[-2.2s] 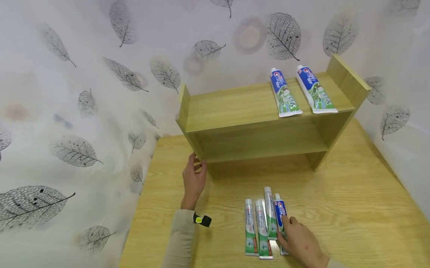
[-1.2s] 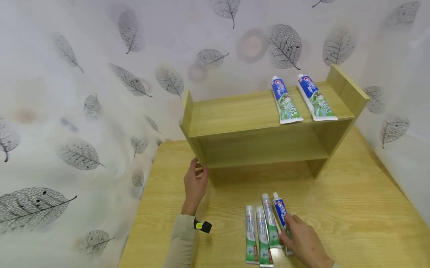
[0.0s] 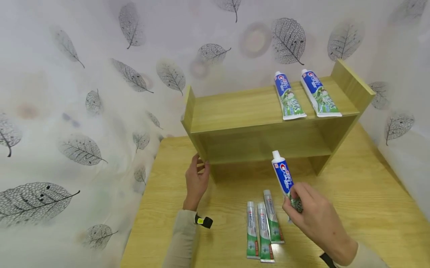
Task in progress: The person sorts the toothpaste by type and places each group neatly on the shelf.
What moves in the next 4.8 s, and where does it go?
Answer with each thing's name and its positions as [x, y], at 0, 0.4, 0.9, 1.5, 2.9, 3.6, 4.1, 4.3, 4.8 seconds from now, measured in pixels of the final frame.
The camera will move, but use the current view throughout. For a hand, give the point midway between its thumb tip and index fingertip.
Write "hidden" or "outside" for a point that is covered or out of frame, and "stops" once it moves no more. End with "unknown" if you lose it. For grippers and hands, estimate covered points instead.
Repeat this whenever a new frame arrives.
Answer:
blue and green Crest toothpaste tube: [286, 184] [279, 171] [277, 138] [264, 116] [257, 102] stops
right hand: [291, 202] [286, 188] [283, 157] [270, 128] [258, 104] [255, 103] [265, 102] [269, 115] [275, 138]

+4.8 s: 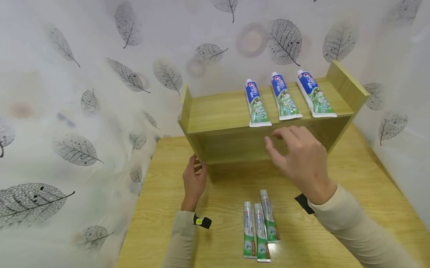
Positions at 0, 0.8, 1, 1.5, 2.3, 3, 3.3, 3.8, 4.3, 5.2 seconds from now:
silver and green toothpaste tube: [269, 216] [269, 216] [269, 216] [269, 216] [267, 216] [268, 217] [267, 217] [268, 217] [267, 216] [280, 194]
right hand: [271, 138] [264, 174] [267, 180] [266, 203] [265, 223] [268, 231] [269, 231] [270, 231] [270, 228] [284, 207]

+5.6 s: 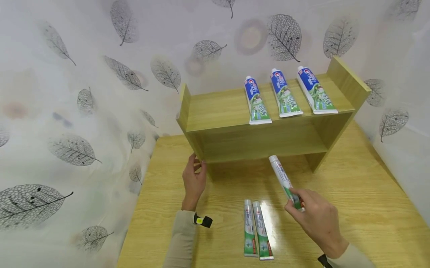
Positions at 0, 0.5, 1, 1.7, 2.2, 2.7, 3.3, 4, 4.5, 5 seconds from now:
silver and green toothpaste tube: [286, 183] [296, 163] [307, 142] [306, 134] [306, 135] [309, 138] stops
right hand: [293, 198] [302, 176] [311, 152] [309, 144] [310, 142] [282, 181] [262, 213] [259, 223] [258, 231] [255, 235]

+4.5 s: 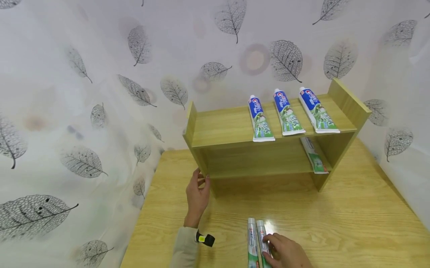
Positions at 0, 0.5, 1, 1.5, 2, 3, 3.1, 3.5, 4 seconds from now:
silver and green toothpaste tube: [264, 248] [264, 247] [264, 248] [265, 248] [265, 245] [280, 208] [284, 202] [291, 179] [292, 162]
right hand: [262, 251] [259, 255] [266, 261] [267, 263] [270, 262] [283, 222] [287, 215] [295, 192] [295, 172]

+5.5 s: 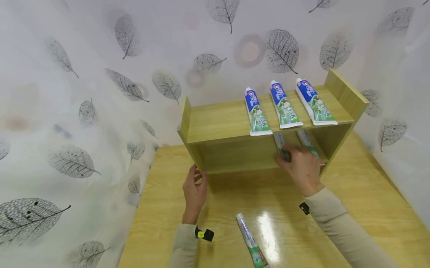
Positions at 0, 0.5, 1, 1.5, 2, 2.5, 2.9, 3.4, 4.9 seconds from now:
right hand: [281, 152] [283, 153] [277, 177] [266, 207] [261, 223] [257, 234] [254, 244] [251, 252] [257, 259]

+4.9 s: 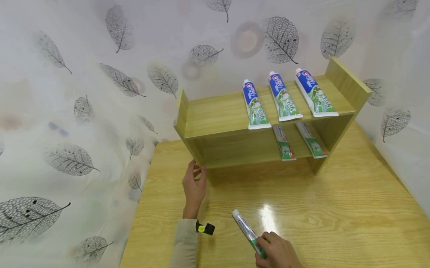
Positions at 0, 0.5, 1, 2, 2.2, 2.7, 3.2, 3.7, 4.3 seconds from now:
silver and green toothpaste tube: [250, 234] [251, 225] [257, 205] [263, 173] [263, 167] [258, 149] [256, 143] stops
right hand: [257, 251] [258, 241] [265, 221] [270, 189] [269, 181] [261, 161] [255, 152] stops

